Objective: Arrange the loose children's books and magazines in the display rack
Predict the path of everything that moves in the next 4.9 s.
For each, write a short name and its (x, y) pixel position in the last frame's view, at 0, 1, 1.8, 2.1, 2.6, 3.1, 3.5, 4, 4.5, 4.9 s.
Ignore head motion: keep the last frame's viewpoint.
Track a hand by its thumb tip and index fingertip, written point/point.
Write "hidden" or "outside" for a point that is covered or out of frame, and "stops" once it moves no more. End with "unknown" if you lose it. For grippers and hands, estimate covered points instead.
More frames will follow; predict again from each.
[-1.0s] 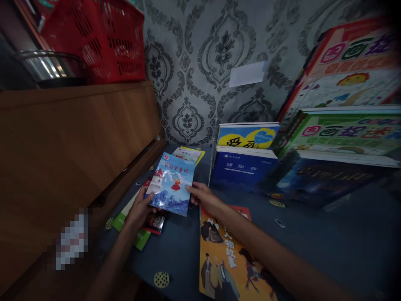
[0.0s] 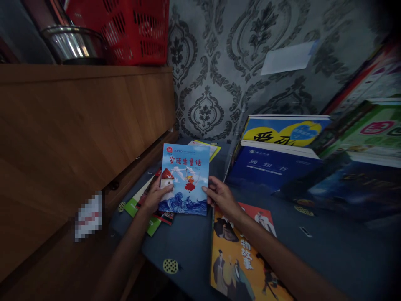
light blue Andersen fairy tale book: (184, 179) (185, 179) (187, 176) (221, 164) outside outside outside outside outside outside
left hand: (176, 184)/(172, 171) (175, 185)/(171, 172) (170, 173)/(169, 169) (212, 165)/(198, 151) outside outside outside/(389, 128) outside outside (383, 130)/outside
right hand: (199, 188)/(199, 181) (200, 188)/(201, 183) (212, 181)/(210, 182) (271, 174)/(258, 175) unknown

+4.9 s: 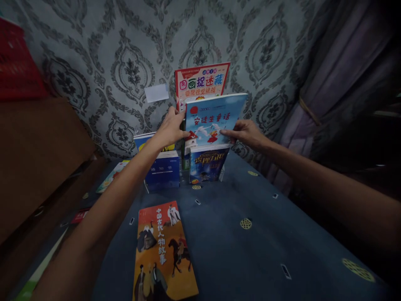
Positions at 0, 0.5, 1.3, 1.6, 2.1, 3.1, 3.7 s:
light blue Andersen fairy tale book: (211, 124) (268, 85) (248, 60) (244, 45) (201, 114) (206, 64) (148, 77)
left hand: (189, 136)/(188, 119) (190, 132)/(190, 125) (191, 133)/(191, 130) (188, 134)/(189, 133) (186, 134)/(190, 131) (166, 130)/(151, 142) (146, 127)/(148, 145)
right hand: (219, 135)/(224, 135) (269, 102)/(277, 121) (246, 74)/(258, 84) (236, 72)/(248, 81) (207, 118)/(215, 120) (215, 77)/(227, 87) (160, 75)/(168, 86)

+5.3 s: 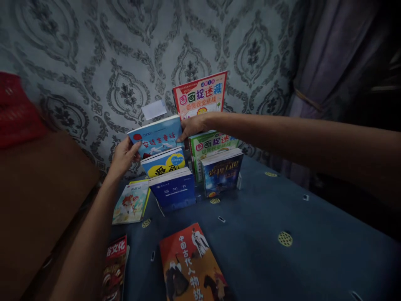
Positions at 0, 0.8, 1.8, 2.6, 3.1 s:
left hand: (143, 143)/(141, 142) (143, 143)/(143, 151) (144, 154)/(145, 160) (144, 151)/(148, 150) (142, 141)/(141, 148)
right hand: (176, 144)/(178, 138) (173, 141)/(175, 137) (181, 136)/(185, 136) (190, 132)/(186, 124) (177, 126)/(177, 124)

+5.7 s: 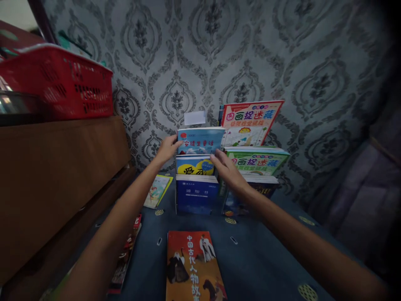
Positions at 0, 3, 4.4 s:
white and teal Journey to the West book: (156, 191) (144, 211) (192, 254)

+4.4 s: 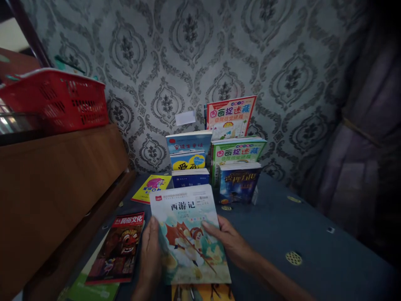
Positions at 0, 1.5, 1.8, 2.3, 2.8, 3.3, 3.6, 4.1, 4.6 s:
light blue Andersen fairy tale book: (189, 145) (189, 145) (189, 145) (192, 143) (174, 142) (189, 149) (189, 142) (189, 129) (189, 129)
white and teal Journey to the West book: (190, 235) (188, 258) (187, 248) (206, 235) (210, 115) (187, 113) (186, 127) (190, 142) (191, 141)
left hand: (154, 216)/(160, 217) (172, 232)/(161, 217) outside (176, 144)/(178, 132) (171, 133)/(179, 128) (173, 135)/(174, 130) (172, 140)/(176, 132) (176, 150)/(175, 149) (174, 145)/(174, 139)
right hand: (201, 223)/(190, 218) (197, 203)/(191, 208) (198, 212)/(192, 212) (216, 195)/(210, 193) (240, 85)/(245, 82) (203, 85)/(201, 85) (192, 104)/(191, 106) (203, 137)/(207, 136) (203, 140)/(204, 138)

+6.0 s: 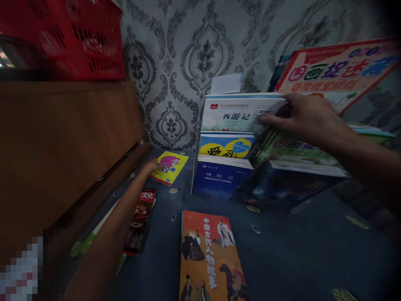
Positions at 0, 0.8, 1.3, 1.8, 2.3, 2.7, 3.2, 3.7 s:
yellow math workbook: (168, 167) (164, 166) (164, 215) (221, 291) (217, 289) (212, 284) (216, 283) (241, 281)
left hand: (165, 168)/(157, 162) (155, 165)/(152, 162) (147, 224)/(142, 219) (221, 296)/(221, 253) (184, 222)/(180, 205) (178, 233)/(170, 213) (186, 278)/(173, 242) (197, 269)/(193, 242)
right hand: (258, 117)/(273, 111) (171, 205)/(171, 197) (177, 202)/(175, 197) (237, 292)/(228, 258) (191, 260)/(185, 232) (226, 265)/(227, 235) (242, 300)/(237, 255) (278, 283)/(246, 256)

